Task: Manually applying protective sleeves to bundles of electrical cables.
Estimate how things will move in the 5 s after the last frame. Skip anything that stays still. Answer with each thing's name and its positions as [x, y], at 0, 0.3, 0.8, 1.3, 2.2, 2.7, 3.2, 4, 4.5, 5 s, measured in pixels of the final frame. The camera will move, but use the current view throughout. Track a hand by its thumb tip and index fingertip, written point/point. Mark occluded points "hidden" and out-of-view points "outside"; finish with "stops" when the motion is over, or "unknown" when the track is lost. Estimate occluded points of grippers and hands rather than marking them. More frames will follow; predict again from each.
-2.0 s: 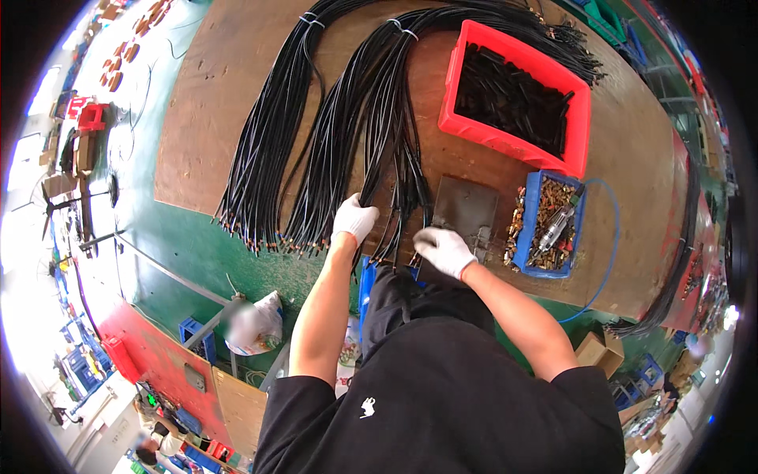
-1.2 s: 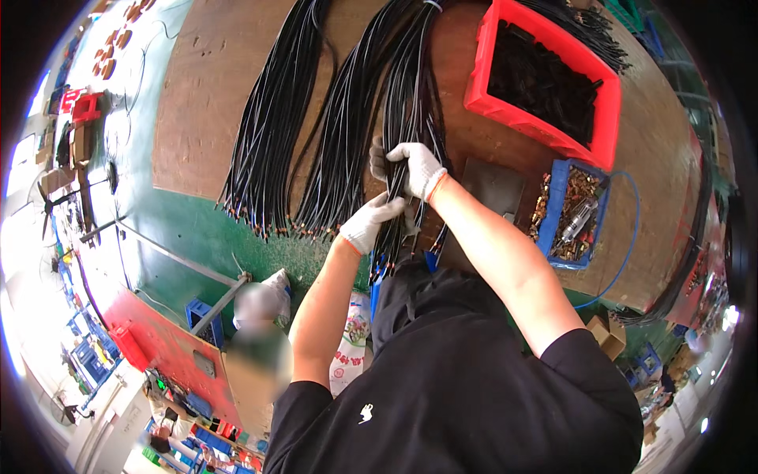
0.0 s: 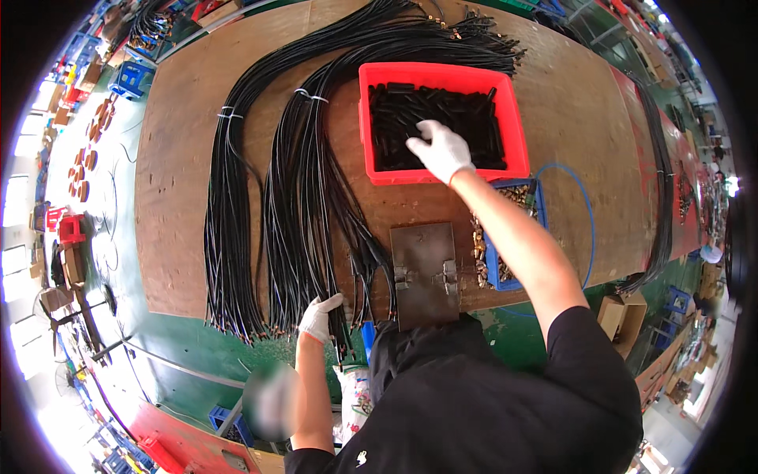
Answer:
bunch of black cables: [315, 231] [318, 232] [321, 230] [321, 230] [321, 220] [322, 219] [325, 224] stops
handful of black protective sleeves: hidden hidden hidden hidden hidden [423, 141] [404, 312] [427, 335] [425, 333] [386, 273]
left hand: [339, 297]/[340, 297] [344, 299]/[345, 299] [349, 298]/[350, 296] [348, 298]/[349, 295] [350, 295]/[348, 294] [353, 292]/[350, 291] [353, 293]/[359, 295] [360, 288]/[361, 290] [366, 286]/[368, 287] [356, 284]/[358, 286]
right hand: [405, 145]/[415, 130] [402, 148]/[412, 112] [420, 136]/[412, 117] [400, 156]/[382, 144] [394, 156]/[383, 147] [413, 154]/[410, 138] [394, 325]/[392, 311] [421, 348]/[420, 334] [418, 347]/[418, 335] [373, 284]/[373, 282]

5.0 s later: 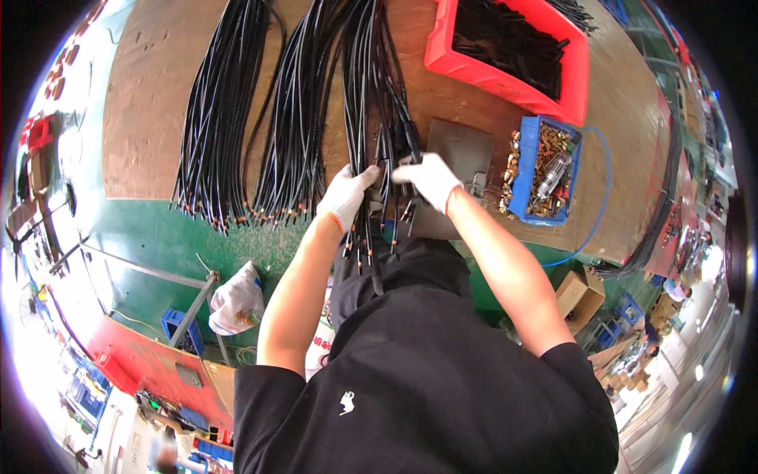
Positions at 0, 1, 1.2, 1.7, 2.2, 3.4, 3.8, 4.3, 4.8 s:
handful of black protective sleeves: [413, 166] [421, 234] [426, 246] [425, 237] [395, 133] [427, 242] [405, 223] [376, 131] [376, 128]
left hand: [379, 170]/[378, 173] [382, 175]/[382, 175] [385, 172]/[382, 173] [394, 173]/[388, 173] [367, 168]/[368, 172] [384, 167]/[384, 170] [382, 168]/[380, 172] [358, 163]/[362, 171] [369, 186]/[363, 179]
right hand: [396, 175]/[394, 173] [409, 248]/[406, 235] [418, 262]/[414, 243] [411, 247]/[412, 234] [382, 138]/[381, 137] [416, 258]/[415, 214] [395, 235]/[400, 202] [361, 143]/[376, 122] [361, 133]/[376, 117]

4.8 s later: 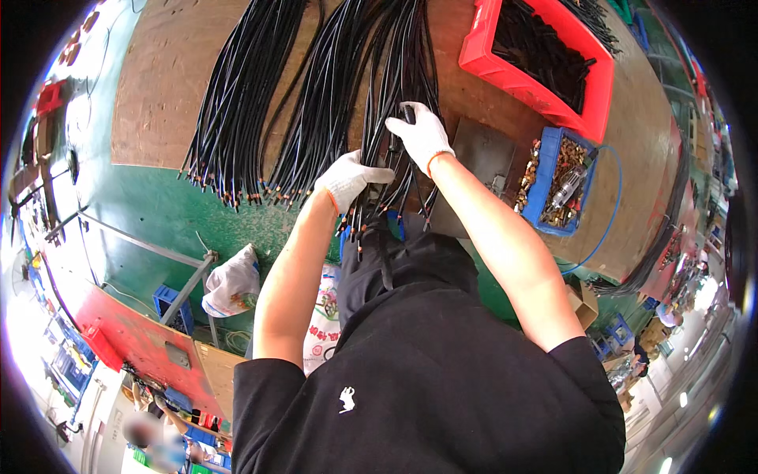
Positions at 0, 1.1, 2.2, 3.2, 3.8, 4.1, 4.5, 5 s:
handful of black protective sleeves: [405, 118] [436, 181] [444, 244] [425, 181] [430, 224] [435, 229] [441, 244] [444, 244]
left hand: [395, 175]/[388, 168] [398, 159]/[401, 162] [412, 164]/[410, 166] [397, 166]/[399, 163] [403, 169]/[401, 164] [408, 171]/[404, 166] [414, 166]/[410, 163] [417, 165]/[413, 163]
right hand: [391, 122]/[406, 108] [430, 182]/[427, 169] [436, 258]/[432, 237] [423, 187]/[420, 167] [424, 235]/[421, 217] [428, 242]/[423, 224] [434, 258]/[429, 237] [435, 255]/[433, 238]

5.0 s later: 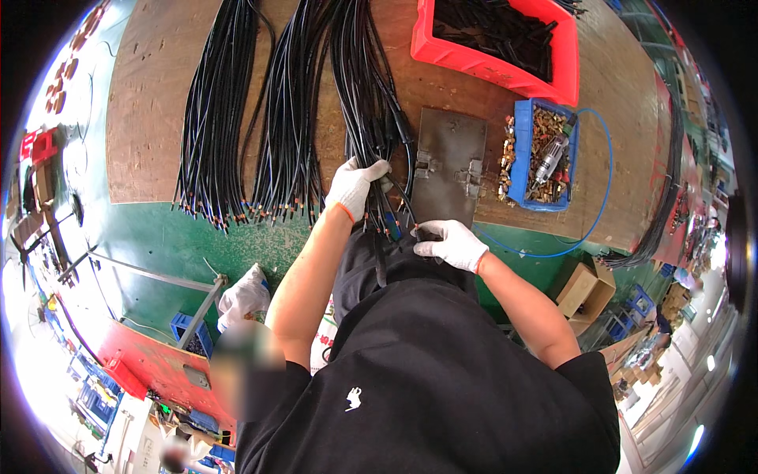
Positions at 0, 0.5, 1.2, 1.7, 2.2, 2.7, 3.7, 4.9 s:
bunch of black cables: [360, 89] [353, 89] [349, 82] [346, 83] [347, 84] [347, 84] [354, 82] [361, 75]
handful of black protective sleeves: [426, 237] [380, 160] hidden hidden hidden hidden hidden hidden
handful of black protective sleeves: hidden hidden hidden hidden hidden hidden [537, 40] [423, 145]
left hand: [386, 163]/[382, 162] [352, 156]/[356, 171] [340, 159]/[353, 172] [342, 161]/[352, 173] [348, 161]/[355, 172] [349, 162]/[356, 172] [350, 159]/[357, 170] [397, 148]/[394, 153]
right hand: [418, 250]/[416, 234] [370, 164]/[380, 147] [501, 76]/[509, 65] [502, 74]/[514, 42] [510, 67]/[510, 37] [508, 68]/[508, 39] [529, 46]/[537, 22] [413, 146]/[404, 126]

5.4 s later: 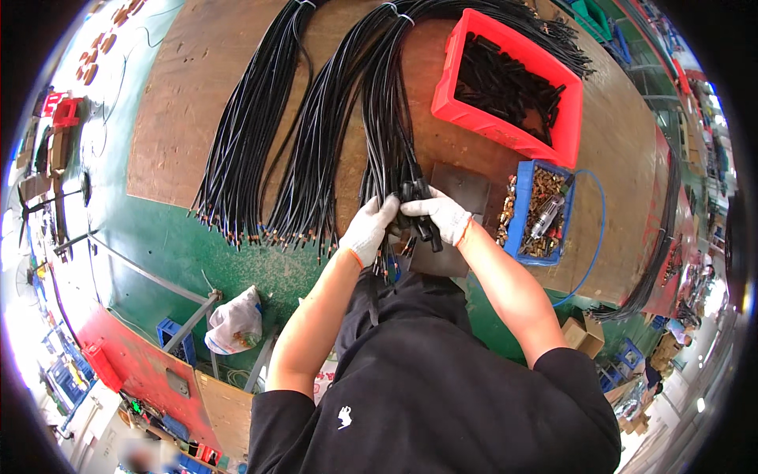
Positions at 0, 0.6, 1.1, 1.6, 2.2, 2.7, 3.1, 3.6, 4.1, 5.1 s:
handful of black protective sleeves: [420, 209] [433, 227] [464, 267] [470, 270] [418, 211] [417, 215] [416, 205] [454, 254] [463, 263] [410, 185]
right hand: [403, 211]/[398, 191] [419, 229]/[417, 212] [454, 277]/[450, 256] [458, 287]/[452, 264] [404, 210]/[403, 201] [402, 218]/[396, 206] [401, 198]/[397, 188] [435, 262]/[430, 256] [445, 276]/[446, 273] [390, 177]/[392, 177]

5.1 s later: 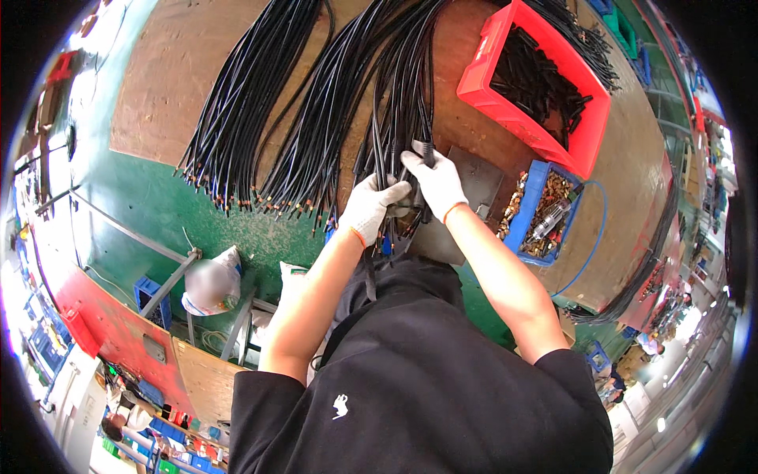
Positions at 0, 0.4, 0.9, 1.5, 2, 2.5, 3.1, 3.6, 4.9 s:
handful of black protective sleeves: [424, 166] [432, 199] [448, 250] [450, 250] [427, 250] [409, 194] [402, 201] [419, 214] [414, 213]
left hand: [405, 184]/[400, 184] [394, 180]/[400, 181] [403, 171]/[404, 174] [407, 172]/[408, 173] [402, 181]/[399, 184] [387, 177]/[389, 186] [394, 178]/[394, 184] [391, 176]/[396, 187] [399, 196]/[400, 188]
right hand: [405, 154]/[405, 153] [414, 193]/[411, 189] [437, 262]/[431, 238] [438, 264]/[432, 245] [411, 264]/[405, 257] [390, 198]/[391, 202] [387, 208]/[388, 190] [406, 221]/[401, 203] [392, 199]/[386, 200]

